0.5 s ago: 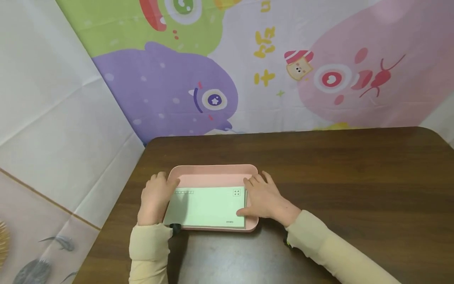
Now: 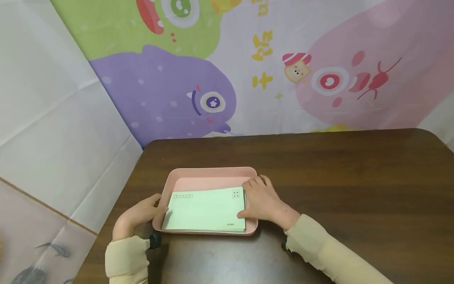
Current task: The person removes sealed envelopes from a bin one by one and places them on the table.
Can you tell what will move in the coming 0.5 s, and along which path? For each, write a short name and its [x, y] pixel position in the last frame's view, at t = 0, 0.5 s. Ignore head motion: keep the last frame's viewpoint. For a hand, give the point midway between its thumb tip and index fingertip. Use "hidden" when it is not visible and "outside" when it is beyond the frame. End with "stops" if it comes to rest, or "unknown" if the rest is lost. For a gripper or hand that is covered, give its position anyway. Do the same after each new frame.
pale green envelope: [205, 209] [209, 199]
right hand: [238, 198] [241, 189]

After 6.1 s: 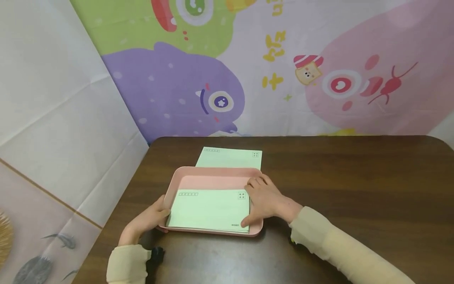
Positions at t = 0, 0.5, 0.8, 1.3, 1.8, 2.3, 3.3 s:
pale green envelope: [210, 209] [209, 206] [209, 204] [208, 201] [208, 197] [208, 197] [217, 184]
right hand: [240, 202] [238, 197] [235, 196] [236, 186] [235, 186] [240, 183] [257, 173]

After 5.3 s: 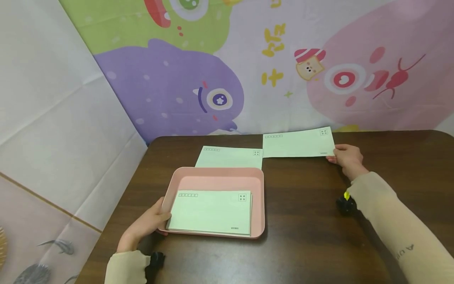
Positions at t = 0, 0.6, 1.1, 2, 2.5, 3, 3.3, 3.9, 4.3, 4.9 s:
right hand: [327, 147] [325, 150] [324, 152] [298, 151] [262, 171] [240, 196] [239, 202] [240, 201] [241, 200] [245, 193]

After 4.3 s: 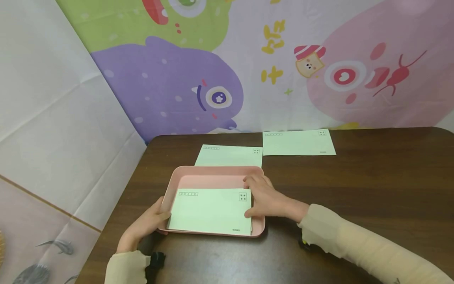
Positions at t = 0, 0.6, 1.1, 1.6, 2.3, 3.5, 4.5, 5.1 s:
pale green envelope: [211, 211] [212, 202] [215, 195] [228, 187] [276, 164] [308, 165] [304, 171] [304, 171]
right hand: [241, 199] [245, 192] [245, 178] [262, 170] [309, 157] [335, 159] [332, 166] [332, 166]

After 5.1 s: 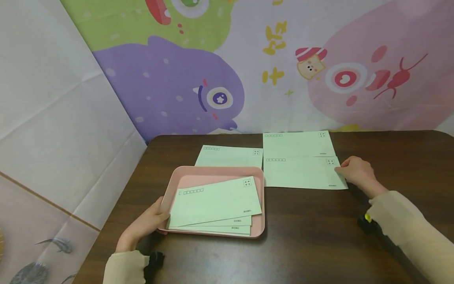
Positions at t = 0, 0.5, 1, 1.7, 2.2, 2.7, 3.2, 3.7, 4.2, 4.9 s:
pale green envelope: [215, 202] [215, 202] [215, 202] [215, 202] [215, 202] [215, 202] [215, 199] [215, 194] [224, 191] [252, 185]
right hand: [332, 167] [332, 168] [325, 168] [261, 176] [252, 189] [249, 191] [251, 191] [250, 186] [258, 180] [289, 180]

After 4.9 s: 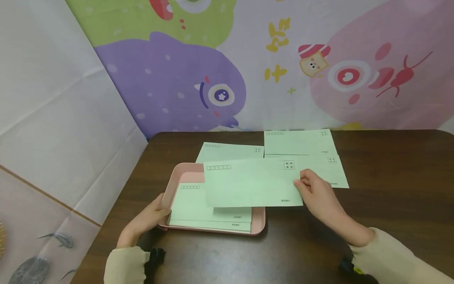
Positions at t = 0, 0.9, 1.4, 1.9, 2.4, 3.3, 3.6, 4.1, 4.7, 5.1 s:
pale green envelope: [253, 183] [317, 168] [324, 194] [317, 207] [315, 209] stops
right hand: [290, 178] [352, 173] [360, 191] [350, 201] [347, 205] [346, 202] [347, 200] [346, 201] [347, 200] [340, 196]

